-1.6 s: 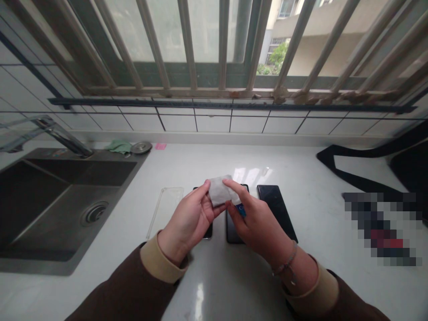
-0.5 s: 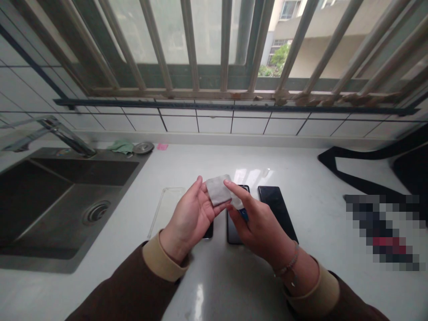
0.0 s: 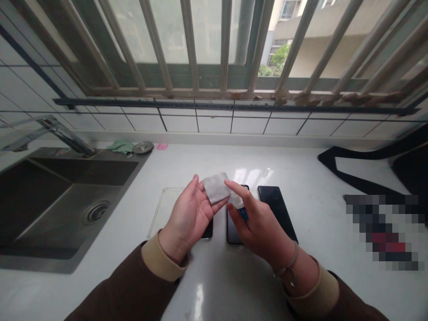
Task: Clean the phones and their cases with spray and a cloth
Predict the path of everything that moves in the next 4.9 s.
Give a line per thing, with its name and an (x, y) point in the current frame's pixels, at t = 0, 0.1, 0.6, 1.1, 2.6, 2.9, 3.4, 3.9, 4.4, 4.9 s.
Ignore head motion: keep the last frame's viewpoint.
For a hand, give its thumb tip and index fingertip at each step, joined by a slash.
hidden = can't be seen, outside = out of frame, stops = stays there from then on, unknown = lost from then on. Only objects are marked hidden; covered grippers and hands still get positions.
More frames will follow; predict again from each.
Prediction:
gray cleaning cloth: (216, 188) (216, 188) (218, 189) (217, 189) (215, 189) (217, 191) (244, 191) (241, 193) (227, 224) (230, 219)
small white spray bottle: (241, 209) (241, 207) (244, 203) (243, 205) (228, 166) stops
clear phone case: (167, 210) (167, 210) (167, 210) (167, 210) (167, 210) (167, 210) (169, 208) (171, 205) (190, 205) (213, 211)
left hand: (200, 175)/(220, 173) (200, 175)/(220, 173) (201, 175)/(222, 175) (201, 176)/(222, 175) (205, 180)/(215, 177) (211, 180)/(220, 181) (186, 172)/(195, 166) (186, 192)/(167, 186) (201, 173)/(202, 183) (192, 172)/(213, 178)
right hand: (231, 208)/(225, 182) (232, 207)/(227, 183) (235, 204)/(231, 180) (233, 205)/(229, 182) (224, 170)/(227, 158) (231, 176)/(230, 190) (256, 180)/(246, 184) (251, 182)/(244, 189) (231, 205)/(233, 215) (230, 198)/(226, 209)

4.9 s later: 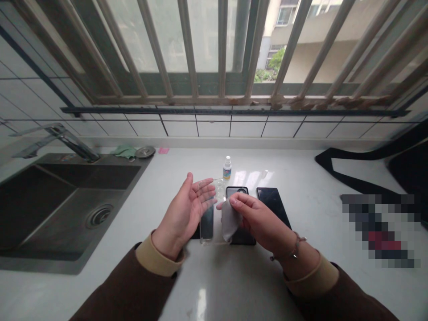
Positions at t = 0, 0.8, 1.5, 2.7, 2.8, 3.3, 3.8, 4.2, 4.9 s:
gray cleaning cloth: (229, 219) (231, 213) (232, 188) (251, 183) (243, 189) (207, 233) (252, 184) (222, 195) (224, 191)
clear phone case: (213, 212) (213, 206) (231, 220) (220, 218) (223, 219) (208, 206) (214, 213) (218, 216) (219, 217)
left hand: (192, 175)/(213, 181) (200, 177)/(218, 172) (220, 189)/(236, 183) (208, 181)/(220, 178) (215, 184)/(227, 182) (198, 178)/(207, 175) (210, 182)/(220, 183) (212, 183)/(222, 182) (214, 183)/(225, 182)
right hand: (229, 199)/(225, 209) (233, 193)/(227, 199) (231, 209)/(218, 199) (261, 179)/(254, 179) (248, 187)/(242, 185) (217, 238)/(209, 238) (260, 180)/(252, 180) (229, 213)/(214, 209) (241, 200)/(229, 191)

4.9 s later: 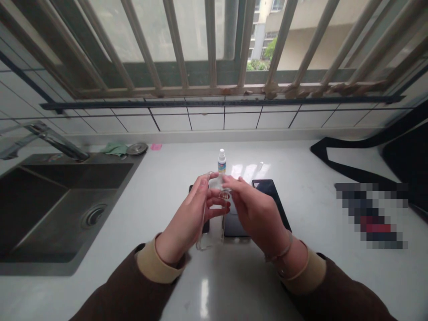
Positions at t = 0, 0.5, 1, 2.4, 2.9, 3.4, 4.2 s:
gray cleaning cloth: (217, 185) (203, 222) (238, 184) (222, 191) (210, 207) (212, 211) (229, 190)
clear phone case: (213, 211) (198, 197) (208, 202) (208, 204) (194, 197) (190, 191) (213, 228)
left hand: (207, 177)/(219, 176) (186, 168)/(194, 167) (200, 173)/(211, 184) (192, 180)/(203, 180) (180, 177)/(190, 167) (217, 209)/(169, 160) (229, 201)/(225, 180)
right hand: (235, 192)/(222, 184) (211, 227)/(203, 232) (248, 178)/(239, 180) (226, 189)/(218, 186) (215, 199)/(207, 204) (214, 202)/(208, 210) (234, 194)/(222, 187)

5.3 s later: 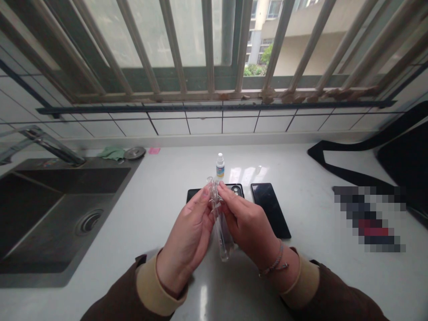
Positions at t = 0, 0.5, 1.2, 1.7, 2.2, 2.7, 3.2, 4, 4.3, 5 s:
gray cleaning cloth: (218, 194) (221, 192) (211, 195) (195, 220) (210, 210) (211, 213) (211, 221) (200, 264) (226, 194) (213, 211)
clear phone case: (220, 220) (226, 226) (212, 222) (188, 202) (194, 198) (188, 193) hidden hidden (164, 208) (164, 208)
left hand: (211, 188)/(220, 183) (214, 193)/(227, 187) (204, 186)/(221, 181) (176, 173)/(188, 171) (186, 186)/(176, 169) (190, 190)/(168, 172) unknown
right hand: (225, 206)/(213, 187) (228, 205)/(215, 184) (224, 214)/(206, 199) (213, 230)/(192, 223) (215, 202)/(205, 203) (214, 204)/(206, 207) (214, 207)/(209, 214) (206, 250)/(194, 257) (231, 195)/(219, 191) (218, 211)/(209, 216)

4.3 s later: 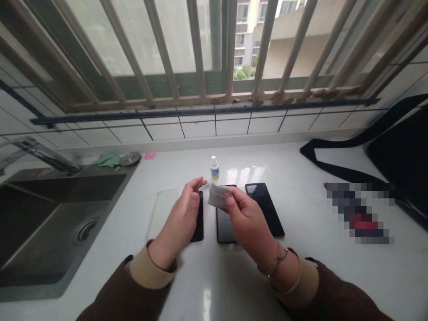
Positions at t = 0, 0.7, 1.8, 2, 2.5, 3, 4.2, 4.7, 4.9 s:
gray cleaning cloth: (219, 196) (206, 213) (201, 263) (201, 264) (202, 267) (229, 195) (195, 217) (180, 239) (185, 229)
black smartphone with silver edge: (196, 219) (196, 219) (189, 218) (189, 222) (183, 228) (187, 229) (197, 241) (186, 219) (189, 211)
left hand: (194, 192)/(203, 180) (184, 198)/(203, 180) (192, 189)/(188, 193) (194, 188)/(188, 195) (182, 197)/(198, 204) (177, 180)/(204, 193) (184, 189)/(208, 196) (167, 188)/(194, 194) (176, 188)/(204, 195)
right hand: (223, 197)/(212, 193) (210, 214)/(202, 218) (199, 252)/(205, 263) (198, 254)/(205, 263) (198, 258)/(198, 269) (236, 194)/(225, 193) (204, 235)/(186, 227) (192, 262)/(172, 255) (197, 247)/(178, 238)

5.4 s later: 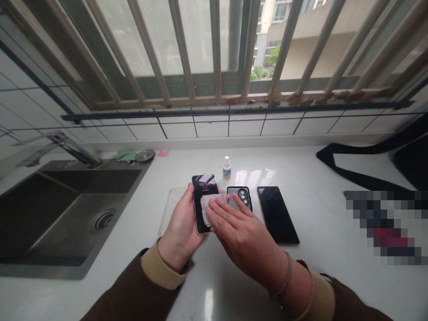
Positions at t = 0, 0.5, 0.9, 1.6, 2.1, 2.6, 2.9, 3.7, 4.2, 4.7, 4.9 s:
gray cleaning cloth: (213, 208) (219, 201) (208, 210) (224, 198) (230, 190) (227, 193) (223, 202) (211, 217) (206, 228) (231, 195) (230, 195)
black smartphone with silver edge: (207, 203) (212, 210) (199, 200) (217, 241) (213, 220) (211, 210) (208, 208) (176, 200) (183, 200) (212, 246) (213, 245)
left hand: (197, 186)/(219, 187) (204, 189)/(222, 188) (188, 186)/(208, 183) (223, 199)/(241, 213) (209, 189)/(231, 203) (203, 187)/(222, 189) (195, 184)/(215, 188) (133, 196)/(173, 179) (146, 186)/(178, 183) (219, 196)/(242, 251) (216, 194)/(243, 237)
right hand: (216, 228)/(204, 212) (218, 222)/(210, 203) (213, 232)/(204, 213) (231, 206)/(221, 195) (236, 196)/(229, 187) (223, 208)/(216, 189) (218, 217)/(210, 196) (214, 217)/(208, 218) (218, 221)/(215, 223) (233, 201)/(231, 208) (232, 203)/(230, 208)

